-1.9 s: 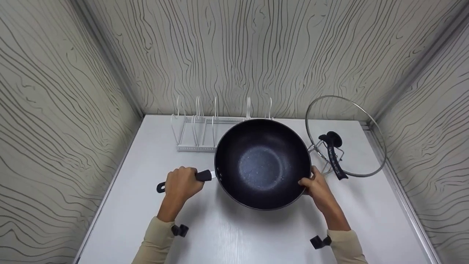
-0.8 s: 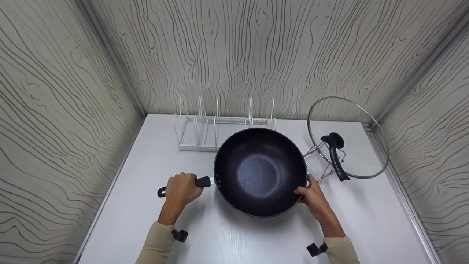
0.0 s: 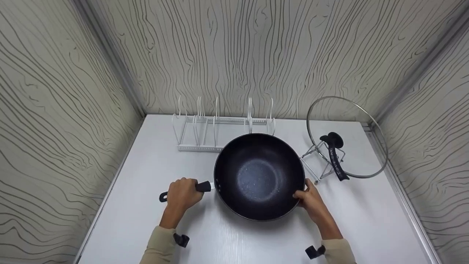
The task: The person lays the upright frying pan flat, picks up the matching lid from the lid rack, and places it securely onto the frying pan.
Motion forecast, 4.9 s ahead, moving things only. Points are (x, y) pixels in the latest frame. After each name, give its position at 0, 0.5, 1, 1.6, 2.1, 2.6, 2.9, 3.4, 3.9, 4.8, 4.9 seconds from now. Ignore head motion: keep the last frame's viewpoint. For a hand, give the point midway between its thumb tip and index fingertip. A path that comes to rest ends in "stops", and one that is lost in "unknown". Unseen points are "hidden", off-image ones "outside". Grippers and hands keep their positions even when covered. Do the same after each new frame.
left hand: (202, 198) (202, 200) (202, 203) (200, 203) (200, 203) (201, 202) (203, 202) (212, 201) (222, 182) (259, 164) (265, 164)
right hand: (302, 194) (300, 196) (298, 197) (297, 198) (296, 200) (295, 199) (296, 199) (296, 198) (303, 193) (318, 175) (320, 173)

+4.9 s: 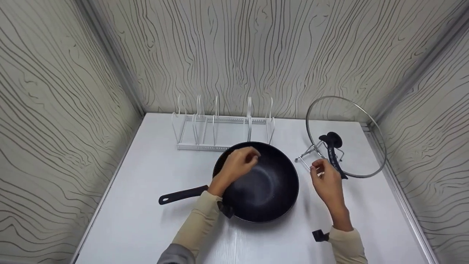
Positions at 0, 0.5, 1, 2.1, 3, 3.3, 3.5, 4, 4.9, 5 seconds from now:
left hand: (264, 163) (283, 158) (292, 153) (309, 154) (317, 156) stops
right hand: (318, 172) (323, 170) (330, 166) (338, 162) (339, 162) (336, 163) stops

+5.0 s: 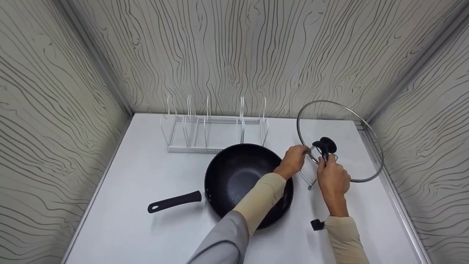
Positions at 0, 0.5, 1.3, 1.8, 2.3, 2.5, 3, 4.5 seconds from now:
glass lid with black handle: (340, 141) (340, 141) (342, 140) (347, 137) (352, 132) (353, 132) (358, 128) (356, 124)
left hand: (314, 159) (313, 158) (313, 158) (312, 158) (312, 158) (312, 158) (312, 158) (293, 146)
right hand: (330, 167) (330, 168) (333, 165) (337, 163) (341, 160) (342, 159) (346, 157) (348, 155)

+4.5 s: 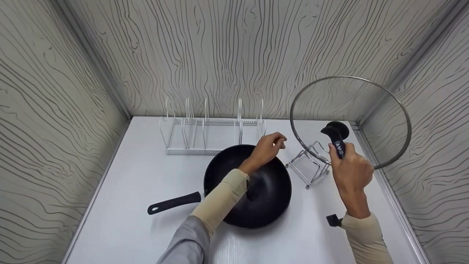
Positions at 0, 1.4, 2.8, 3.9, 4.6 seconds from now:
glass lid with black handle: (350, 123) (319, 136) (296, 152) (285, 159) (275, 165)
left hand: (291, 146) (260, 148) (210, 181) (195, 212) (194, 210)
right hand: (343, 154) (325, 157) (310, 167) (300, 170) (290, 172)

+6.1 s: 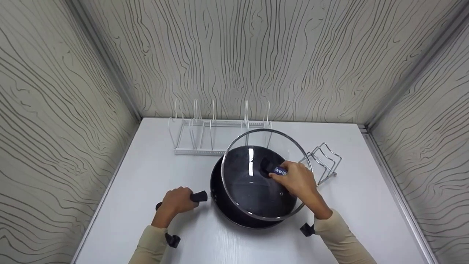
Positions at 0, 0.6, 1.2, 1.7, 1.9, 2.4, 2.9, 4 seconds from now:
glass lid with black handle: (267, 175) (260, 180) (257, 183) (255, 185) stops
right hand: (281, 178) (274, 181) (269, 182) (267, 185) stops

